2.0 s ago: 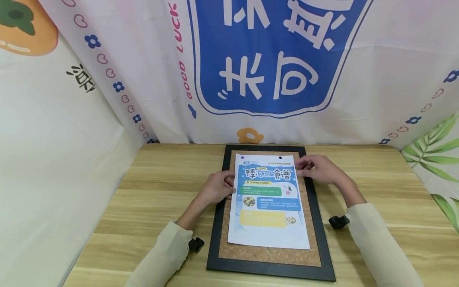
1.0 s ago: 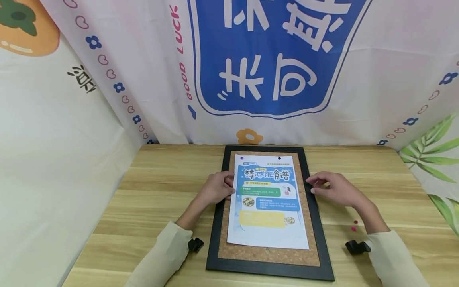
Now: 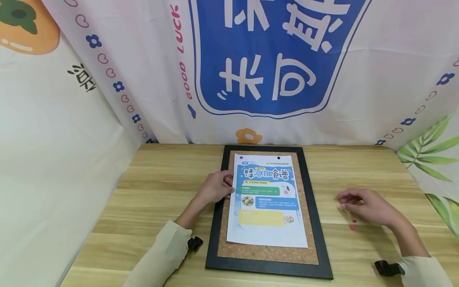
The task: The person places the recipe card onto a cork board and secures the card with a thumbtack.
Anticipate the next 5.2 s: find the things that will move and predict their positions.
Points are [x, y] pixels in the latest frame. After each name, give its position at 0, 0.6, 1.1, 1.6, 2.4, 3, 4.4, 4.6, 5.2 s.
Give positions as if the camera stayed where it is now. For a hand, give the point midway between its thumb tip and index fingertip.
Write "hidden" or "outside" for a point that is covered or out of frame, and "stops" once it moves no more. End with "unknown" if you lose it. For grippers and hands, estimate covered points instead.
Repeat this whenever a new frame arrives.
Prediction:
pink thumbtack: [354, 221] [354, 221] [356, 221] [357, 219] [337, 214] [307, 211] [272, 219] [263, 223] [246, 233]
right hand: [331, 202] [341, 211] [345, 217] [344, 221] [324, 214] [296, 213] [262, 221] [253, 224] [236, 235]

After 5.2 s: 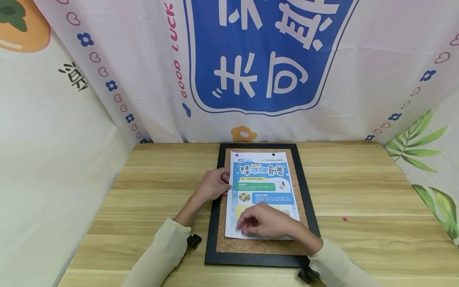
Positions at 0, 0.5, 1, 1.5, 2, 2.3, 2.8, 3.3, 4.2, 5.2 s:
right hand: [234, 231] [231, 230] [230, 231] [230, 230] [230, 229] [230, 229] [230, 229] [237, 227] [273, 207] [298, 203]

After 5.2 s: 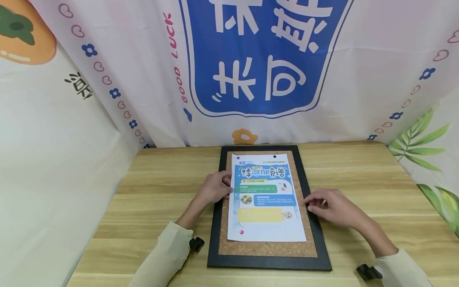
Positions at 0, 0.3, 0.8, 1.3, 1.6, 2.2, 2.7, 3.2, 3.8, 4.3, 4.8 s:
pink thumbtack: [348, 220] [348, 220] [348, 220] [348, 220] [348, 220] [350, 219] [348, 219] [341, 218] [328, 214] [316, 209] [304, 209]
right hand: [299, 205] [305, 206] [315, 208] [328, 210] [334, 213] [338, 219] [335, 221] [328, 220] [316, 215] [305, 210] [293, 210]

